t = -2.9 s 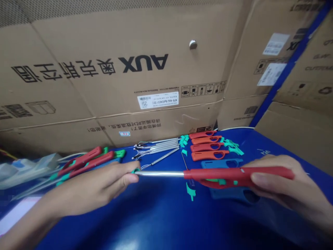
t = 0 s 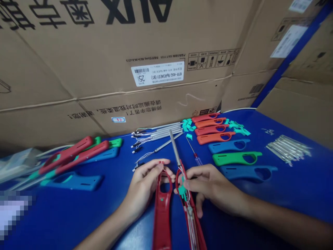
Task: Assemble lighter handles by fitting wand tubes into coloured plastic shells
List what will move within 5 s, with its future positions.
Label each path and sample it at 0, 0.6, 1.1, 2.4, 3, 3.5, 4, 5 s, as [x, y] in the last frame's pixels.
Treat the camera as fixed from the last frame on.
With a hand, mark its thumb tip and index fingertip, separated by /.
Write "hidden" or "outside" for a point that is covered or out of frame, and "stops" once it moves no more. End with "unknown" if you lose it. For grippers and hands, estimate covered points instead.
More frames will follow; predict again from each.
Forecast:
red lighter shell (two halves): [189, 212] [190, 217] [176, 232] [185, 238] [186, 233] [178, 232] [173, 243] [166, 239]
metal wand tube with wires: [175, 147] [162, 153] [167, 156] [186, 181] [190, 169] [190, 170] [191, 169] [199, 163]
teal plastic trigger: [183, 192] [182, 204] [175, 221] [188, 165] [236, 122] hidden hidden hidden
clear gas tank: [193, 229] [201, 237] outside hidden hidden outside stops
left hand: [167, 164]/[171, 162] [172, 171]/[175, 173] [176, 177]/[174, 173] [179, 185]/[185, 179] [181, 202]/[188, 196] [173, 195]/[181, 199] [175, 195]/[186, 204] [176, 189]/[185, 197]
right hand: [180, 188]/[184, 192] [180, 197]/[186, 203] [182, 210]/[179, 206] [195, 167]/[187, 166] [235, 120]/[237, 122] [203, 231]/[200, 232] [185, 225]/[184, 230] [183, 213]/[187, 216]

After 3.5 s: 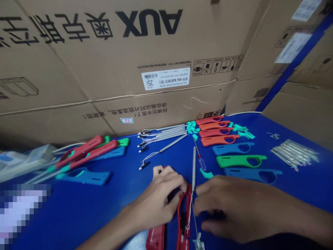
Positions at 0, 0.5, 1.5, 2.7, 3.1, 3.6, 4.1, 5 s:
red lighter shell (two halves): [183, 226] [178, 236] [171, 231] hidden [157, 188] [158, 189] [155, 190] [154, 192]
metal wand tube with wires: [194, 168] [195, 168] [202, 162] [194, 161] [196, 167] [193, 163] [192, 162] [164, 142]
clear gas tank: [199, 244] [199, 244] [199, 244] hidden [179, 226] [173, 228] [164, 224] [162, 231]
left hand: [177, 192]/[186, 196] [180, 192]/[190, 200] [181, 186]/[189, 194] unknown
right hand: [206, 225]/[203, 226] [189, 220]/[188, 225] [187, 208]/[191, 210] [195, 211]/[192, 220] [192, 220]/[193, 226] [191, 206]/[196, 220] [202, 173]/[184, 172] [164, 145]/[162, 143]

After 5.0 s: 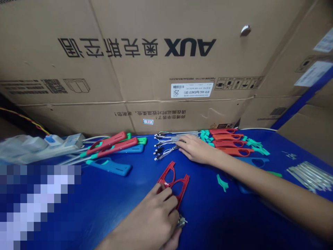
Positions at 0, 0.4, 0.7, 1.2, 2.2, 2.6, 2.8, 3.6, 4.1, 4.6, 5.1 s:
red lighter shell (two halves): [171, 189] [174, 193] [179, 193] [179, 193] [182, 183] [182, 192] [185, 195] [192, 201] [185, 196] [184, 198] [184, 200]
metal wand tube with wires: [180, 145] [182, 145] [180, 150] [186, 142] [193, 143] stops
clear gas tank: [180, 223] [182, 231] [184, 235] [185, 234] [197, 210] [301, 173] [303, 180] hidden hidden hidden hidden
left hand: [181, 228]/[173, 227] [182, 232]/[176, 231] [186, 239]/[179, 235] [187, 236]/[179, 234] [194, 236]/[187, 205] [182, 219]/[189, 199] [184, 223]/[190, 203] [184, 220]/[196, 213] [170, 199]/[180, 186] [172, 201]/[179, 187] [172, 205]/[177, 193]
right hand: [180, 148]/[177, 146] [178, 149]/[175, 141] [180, 152]/[173, 153] [185, 145]/[183, 146] [198, 216]/[190, 209] [305, 180]/[299, 176] [311, 185]/[304, 183] [228, 231]/[217, 209] [205, 194]/[203, 196] [203, 199]/[200, 202] [205, 214]/[198, 201]

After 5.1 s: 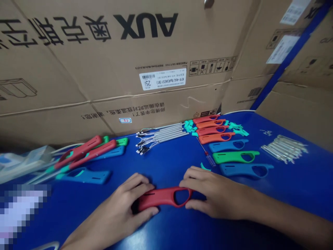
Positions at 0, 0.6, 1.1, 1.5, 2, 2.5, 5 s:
red lighter shell (two halves): [166, 197] [167, 195] [167, 195] [166, 196] [167, 196] [167, 197] [250, 185]
left hand: [155, 205]/[159, 192] [156, 207]/[159, 194] [158, 208]/[159, 193] [157, 207]/[159, 195] [156, 206]/[158, 196] [156, 208]/[160, 194] [106, 173]/[103, 171]
right hand: [188, 207]/[181, 195] [192, 195]/[180, 192] [194, 192]/[183, 194] [192, 191]/[183, 196] [193, 191]/[187, 197] [194, 190]/[188, 197] [255, 192]/[246, 179]

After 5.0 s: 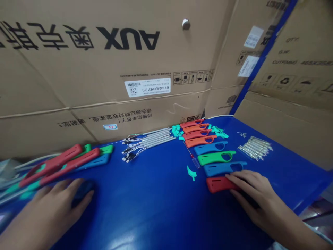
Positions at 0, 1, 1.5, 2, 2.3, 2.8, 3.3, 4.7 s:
red lighter shell (two halves): [228, 183] [226, 127] [207, 119] [194, 129] stops
orange lighter shell: [196, 128] [196, 128] [198, 127] [200, 118] [202, 130] [202, 138] [202, 139] [202, 141]
left hand: [86, 187]/[83, 184] [225, 158]/[205, 138] [196, 135]/[194, 129] [196, 125]/[193, 121] [194, 133]/[193, 133] [201, 142]/[196, 141] [205, 140]/[200, 141] [209, 172]/[210, 153]
right hand: [233, 189]/[225, 178] [235, 130]/[229, 123] [215, 123]/[210, 118] [208, 141]/[201, 139] [201, 139]/[198, 130] [217, 137]/[212, 136] [216, 138]/[209, 137] [235, 152]/[238, 150]

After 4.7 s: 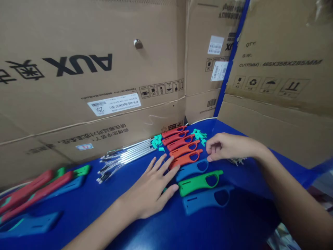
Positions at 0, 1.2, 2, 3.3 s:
teal plastic trigger: hidden [164, 186] [151, 174] hidden
blue lighter shell: [207, 200] [196, 184] [205, 178] [205, 178]
left hand: [179, 188]/[184, 166] [187, 228]/[183, 222] [150, 180]/[154, 172] [81, 226]/[99, 205]
right hand: [207, 163]/[212, 159] [199, 193]/[195, 181] [165, 210]/[161, 183] [160, 173]/[165, 169]

